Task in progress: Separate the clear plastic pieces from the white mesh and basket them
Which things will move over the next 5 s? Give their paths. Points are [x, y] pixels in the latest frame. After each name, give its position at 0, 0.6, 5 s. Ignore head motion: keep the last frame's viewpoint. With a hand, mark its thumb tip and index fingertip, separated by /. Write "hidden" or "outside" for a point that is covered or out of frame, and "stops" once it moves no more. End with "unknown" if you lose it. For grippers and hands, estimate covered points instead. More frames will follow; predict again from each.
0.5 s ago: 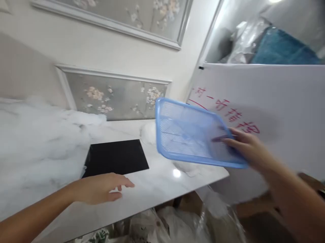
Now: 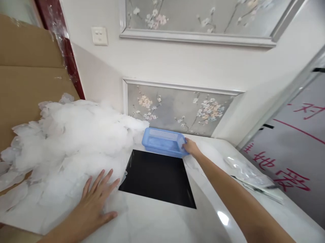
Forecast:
blue plastic basket: [211, 152] [166, 137] [166, 137]
left hand: [113, 202]/[119, 178] [80, 177]/[59, 161] outside

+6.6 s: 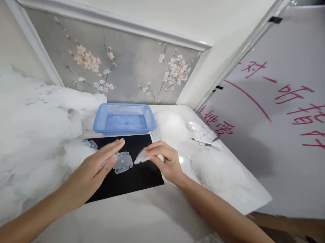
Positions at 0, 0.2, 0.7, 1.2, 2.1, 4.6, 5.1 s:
clear plastic piece: [142, 157] [130, 165] [128, 158] [135, 171] [134, 176] outside [173, 208]
left hand: [118, 162]/[122, 144] [131, 165]/[134, 150] [117, 172]/[128, 158] [137, 166]/[140, 157] [137, 169]/[139, 161] [137, 170]/[141, 175] outside
right hand: [146, 156]/[144, 159] [141, 167]/[134, 167] [153, 150]/[150, 148] [138, 164]/[147, 170] [140, 173]/[145, 174] outside [182, 221]/[190, 211]

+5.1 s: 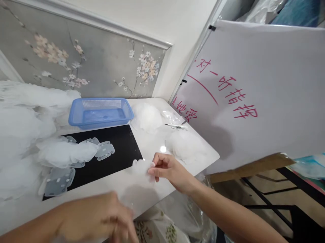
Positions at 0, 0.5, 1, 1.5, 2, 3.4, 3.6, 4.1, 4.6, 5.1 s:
clear plastic piece: [143, 169] [119, 149] [111, 145] [118, 141] [120, 139] hidden hidden [131, 146] stops
clear plastic piece: [105, 151] [105, 151] [105, 150] [104, 150] [106, 151] [108, 146] [109, 148] [117, 139] stops
clear plastic piece: hidden hidden hidden hidden hidden [95, 160] [95, 160] [95, 160] [96, 159] [98, 146]
left hand: [131, 219]/[138, 237] [117, 164]/[118, 165] [112, 152]/[114, 156] [106, 151]/[108, 152] [110, 159]/[107, 152] [103, 142]/[108, 140] [102, 143]/[109, 140] [97, 155]/[102, 154] [101, 154]/[100, 157] [101, 139]/[95, 147]
right hand: [148, 172]/[157, 169] [123, 144]/[131, 147] [121, 133]/[116, 133] [120, 137]/[124, 140] [126, 129]/[124, 133] [121, 150]/[114, 137] [118, 147]/[117, 145] [123, 133]/[122, 135] [124, 134]/[123, 136] [125, 133]/[125, 134]

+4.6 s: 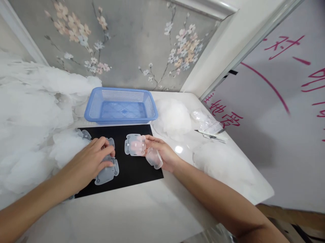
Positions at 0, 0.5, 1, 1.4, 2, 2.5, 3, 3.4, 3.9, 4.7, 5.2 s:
clear plastic piece: [154, 158] [154, 157] [144, 161] hidden hidden hidden hidden hidden hidden hidden hidden
clear plastic piece: [107, 171] [110, 160] [114, 158] [126, 155] [131, 151] [133, 150] hidden hidden hidden hidden hidden
clear plastic piece: hidden hidden hidden [99, 162] [96, 161] [104, 160] [117, 157] [132, 157] [135, 152] hidden hidden
clear plastic piece: [109, 143] [109, 143] [109, 143] [109, 143] [109, 143] [109, 143] [109, 143] [109, 143] [106, 151] [115, 157] [133, 151]
left hand: [113, 159]/[112, 161] [115, 143]/[107, 151] [103, 132]/[121, 140] [112, 141]/[117, 137] [104, 153]/[101, 151] [109, 149]/[97, 155] [111, 137]/[115, 145] [111, 144]/[110, 147] [110, 144]/[112, 144] [106, 132]/[120, 140] [95, 159]/[107, 152]
right hand: [145, 140]/[142, 140] [146, 138]/[145, 138] [133, 161]/[136, 157] [134, 152]/[134, 155] [142, 144]/[139, 143] [142, 141]/[141, 142] [137, 153]/[146, 155] [136, 149]/[134, 151] [145, 147]/[137, 140] [133, 161]/[135, 156] [140, 143]/[141, 145]

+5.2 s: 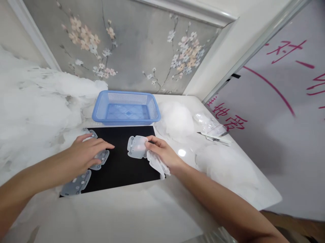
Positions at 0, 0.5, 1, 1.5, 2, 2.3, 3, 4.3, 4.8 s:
clear plastic piece: [138, 147] [136, 148] [127, 159] hidden hidden hidden hidden hidden hidden
clear plastic piece: [100, 159] [103, 158] [108, 171] [113, 166] [126, 165] [138, 160] [145, 145] [152, 156] [152, 155]
clear plastic piece: hidden hidden hidden hidden hidden [93, 151] [117, 154] [136, 150] [136, 150]
left hand: [101, 156]/[113, 150] [109, 149]/[107, 156] [128, 152]/[118, 163] [118, 157]/[122, 149] [116, 157]/[123, 143] [84, 155]/[96, 152] [120, 148]/[122, 139] [91, 146]/[99, 146] [93, 140]/[89, 149]
right hand: [144, 142]/[144, 144] [145, 145]/[143, 146] [134, 151]/[137, 155] [117, 100]/[121, 101] [137, 161]/[123, 162] [145, 155]/[132, 149] [145, 147]/[153, 146] [143, 144]/[138, 140] [145, 142]/[139, 140]

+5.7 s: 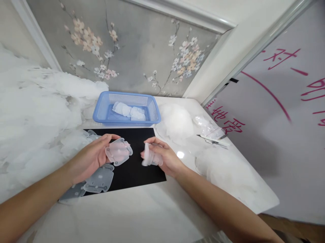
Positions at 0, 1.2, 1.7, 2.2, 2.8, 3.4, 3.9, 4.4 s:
clear plastic piece: [119, 151] [136, 154] [137, 156] [138, 155] [155, 163] hidden hidden hidden
clear plastic piece: [100, 179] [100, 179] [98, 179] [108, 172] [120, 164] [141, 159] [155, 169] hidden
right hand: [149, 144]/[147, 144] [144, 148]/[141, 147] [146, 148]/[142, 147] [146, 146]/[143, 148] [149, 140]/[152, 152] [146, 144]/[148, 147] [145, 142]/[147, 148] [127, 108]/[127, 107]

